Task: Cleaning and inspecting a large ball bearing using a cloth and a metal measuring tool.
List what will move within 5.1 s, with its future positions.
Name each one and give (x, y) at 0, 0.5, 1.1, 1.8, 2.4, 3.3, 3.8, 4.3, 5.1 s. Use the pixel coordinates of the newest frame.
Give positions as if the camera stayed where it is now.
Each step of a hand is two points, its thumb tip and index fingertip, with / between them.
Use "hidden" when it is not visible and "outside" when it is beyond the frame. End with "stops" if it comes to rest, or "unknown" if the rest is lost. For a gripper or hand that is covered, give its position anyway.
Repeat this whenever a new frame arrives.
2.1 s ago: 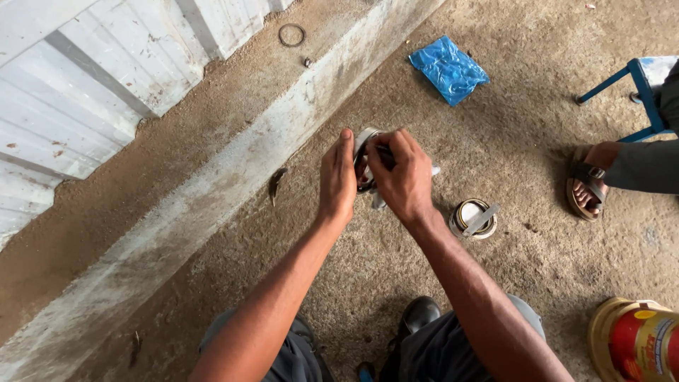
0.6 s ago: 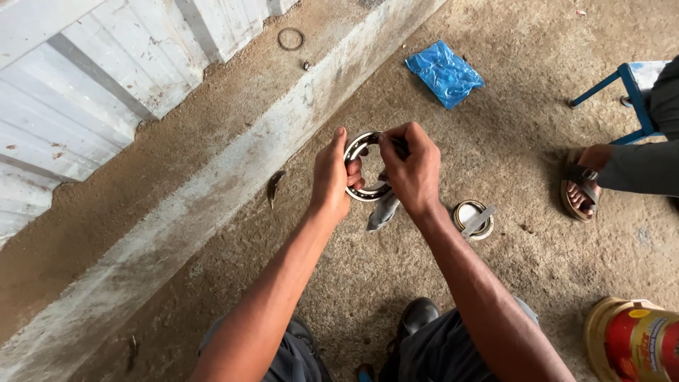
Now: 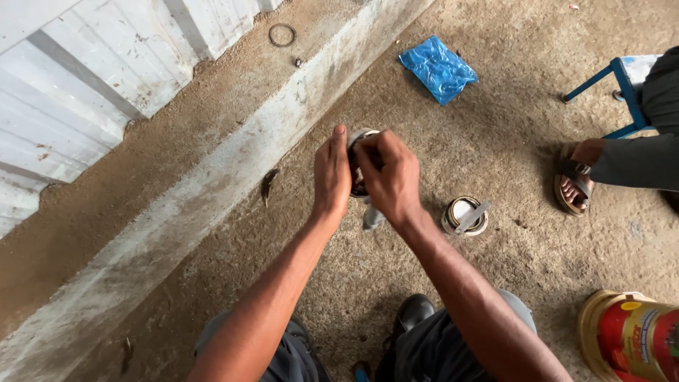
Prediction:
large steel ball bearing: (361, 162) (361, 158) (353, 153) (358, 153) (365, 159) (365, 157) (368, 154) (371, 172) (359, 156)
grey cloth rag: (372, 216) (364, 214) (384, 190) (387, 197) (379, 208) (373, 206) (371, 217) (404, 202) (419, 172)
left hand: (338, 130)/(349, 158) (338, 129)/(350, 157) (315, 124)/(341, 142) (320, 123)/(347, 148) (340, 134)/(353, 160) (341, 130)/(353, 157) (318, 135)/(347, 159) (339, 139)/(355, 164) (330, 139)/(351, 161)
right hand: (363, 146)/(371, 148) (370, 142)/(373, 145) (415, 122)/(414, 125) (402, 134)/(401, 134) (379, 140)/(383, 142) (383, 135)/(387, 136) (401, 142)/(395, 138) (421, 123)/(420, 128) (360, 150)/(369, 152)

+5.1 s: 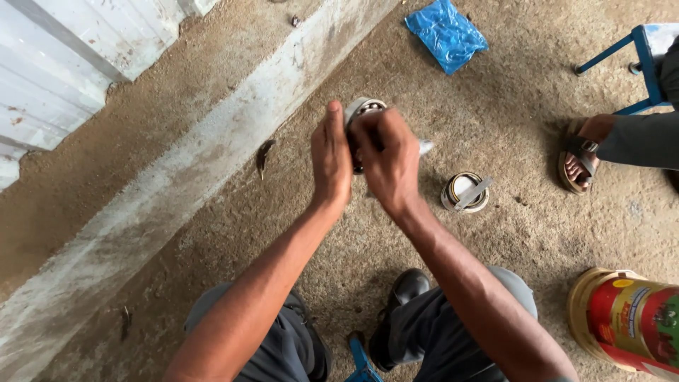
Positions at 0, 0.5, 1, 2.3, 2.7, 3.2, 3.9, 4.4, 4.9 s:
large steel ball bearing: (361, 129) (360, 137) (364, 130) (363, 134) (368, 134) (362, 133) (380, 144) (362, 143) (359, 128)
grey cloth rag: (423, 147) (368, 203) (394, 174) (372, 195) (385, 190) (389, 178) (373, 190) (446, 148) (420, 155)
left hand: (329, 110)/(351, 135) (334, 108)/(358, 134) (323, 98)/(349, 123) (339, 107)/(359, 135) (343, 106)/(354, 140) (328, 102)/(354, 122) (349, 115)/(370, 129) (336, 114)/(352, 131) (329, 114)/(357, 135)
right hand: (362, 122)/(371, 125) (366, 120)/(373, 126) (422, 98)/(418, 102) (376, 114)/(381, 118) (380, 111)/(385, 113) (405, 95)/(403, 103) (416, 101)/(410, 102) (372, 121)/(376, 120) (361, 123)/(369, 128)

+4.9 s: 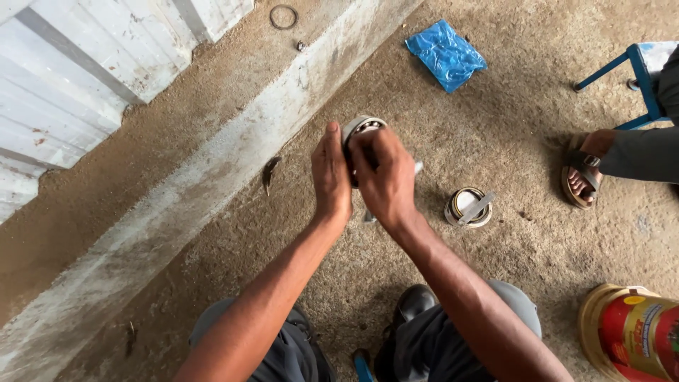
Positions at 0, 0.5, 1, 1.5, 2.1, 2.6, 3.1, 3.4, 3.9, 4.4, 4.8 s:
large steel ball bearing: (358, 143) (358, 152) (365, 154) (361, 139) (373, 138) (337, 102) (272, 101) (258, 95) (278, 104) (336, 125) (332, 129)
grey cloth rag: (417, 169) (367, 216) (391, 181) (380, 192) (395, 165) (350, 130) (328, 132) (340, 124) (342, 131) (357, 158) (380, 160)
left hand: (329, 131)/(357, 150) (329, 130)/(352, 151) (330, 127)/(350, 146) (373, 145)/(362, 140) (384, 152)/(380, 142) (330, 122)/(332, 109) (279, 106)/(280, 93) (269, 100)/(270, 97) (286, 114)/(284, 106) (346, 135)/(340, 129) (344, 135)/(338, 122)
right hand: (360, 139)/(367, 143) (364, 136)/(367, 137) (397, 117)/(398, 121) (413, 113)/(405, 110) (429, 105)/(430, 104) (394, 156)/(392, 126) (380, 162)/(371, 161) (413, 130)/(411, 134) (425, 125)/(416, 119) (368, 136)/(372, 134) (400, 124)/(408, 124)

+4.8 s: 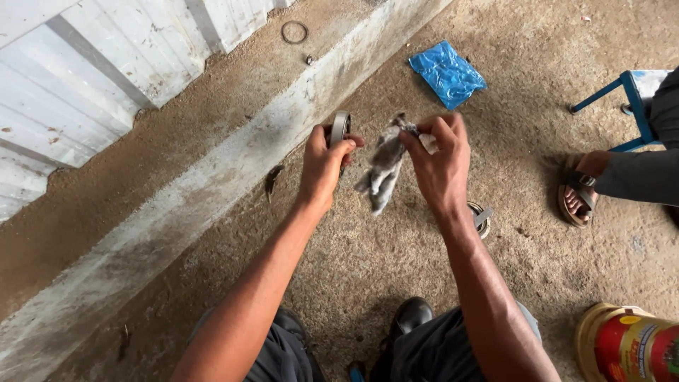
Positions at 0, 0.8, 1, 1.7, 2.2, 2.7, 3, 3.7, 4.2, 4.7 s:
large steel ball bearing: (339, 136) (362, 161) (364, 162) (363, 162) (362, 168) (360, 168) (361, 171) (357, 153) (362, 164) (360, 163)
grey cloth rag: (385, 168) (381, 203) (384, 193) (372, 204) (372, 207) (371, 213) (374, 211) (381, 189) (378, 208) (363, 200)
left hand: (351, 142)/(345, 130) (346, 125)/(364, 146) (348, 129)/(359, 152) (346, 135)/(355, 163) (343, 136)/(352, 162) (339, 138)/(353, 165) (340, 136)/(355, 161) (322, 128)/(345, 150) (344, 142)/(353, 160) (347, 144)/(355, 166)
right hand: (406, 133)/(413, 133) (380, 140)/(384, 136) (378, 144)/(380, 138) (376, 146)/(383, 142) (376, 144)/(380, 142) (368, 153)/(368, 153) (378, 143)/(379, 143) (393, 138)/(390, 132) (373, 140)/(378, 134) (367, 151)/(373, 145)

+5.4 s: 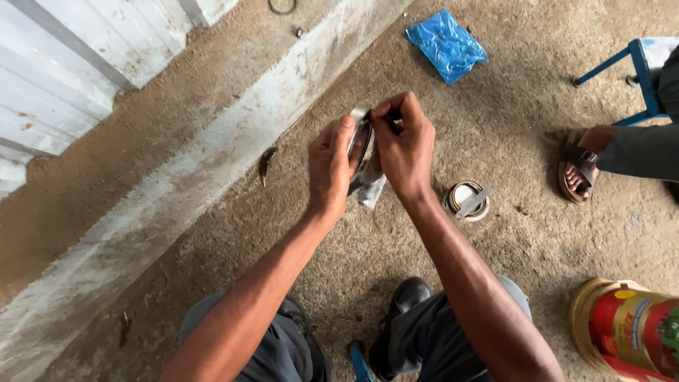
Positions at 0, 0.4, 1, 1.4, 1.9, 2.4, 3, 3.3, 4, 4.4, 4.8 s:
large steel ball bearing: (360, 144) (357, 142) (381, 156) (360, 158) (350, 145) (351, 148) (352, 153) (353, 159) (375, 153) (366, 160) (356, 152)
grey cloth rag: (370, 186) (379, 178) (358, 199) (404, 166) (352, 199) (359, 194) (357, 201) (360, 198) (354, 205) (386, 190) (369, 204)
left hand: (344, 120)/(350, 150) (343, 120)/(355, 137) (351, 128)/(374, 147) (335, 123)/(341, 146) (324, 121)/(345, 152) (327, 130)/(351, 152) (333, 128)/(350, 154) (335, 126)/(348, 154) (333, 122)/(349, 146) (332, 123)/(347, 151) (331, 129)/(357, 149)
right hand: (375, 115)/(381, 114) (395, 117)/(396, 111) (413, 116)/(417, 110) (412, 104)/(409, 96) (354, 133)/(359, 129) (357, 134)/(362, 132) (368, 132)/(366, 131) (367, 135)/(367, 134) (403, 121)/(400, 113) (407, 114)/(412, 110) (373, 128)/(377, 122)

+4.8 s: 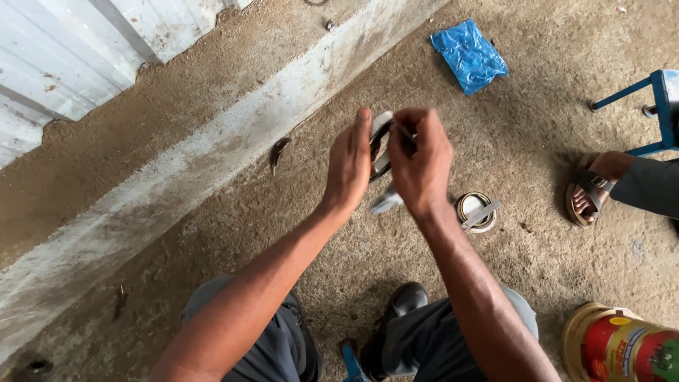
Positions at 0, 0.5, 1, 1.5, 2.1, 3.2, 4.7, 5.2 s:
large steel ball bearing: (381, 145) (381, 146) (378, 145) (382, 147) (367, 137) (365, 157) (144, 193) (106, 183)
grey cloth rag: (387, 198) (384, 191) (378, 200) (384, 185) (390, 179) (417, 183) (193, 182) (180, 222)
left hand: (359, 119)/(381, 143) (362, 119)/(381, 143) (362, 121)/(378, 145) (367, 119)/(380, 145) (337, 103)/(356, 129) (297, 108)/(319, 167) (150, 182)/(144, 171) (100, 177)/(107, 167)
right hand: (400, 124)/(405, 118) (393, 122)/(401, 117) (389, 131)/(394, 123) (399, 123)/(402, 118) (425, 115)/(431, 102) (465, 84)/(459, 63) (186, 92)/(186, 84) (167, 172)/(149, 164)

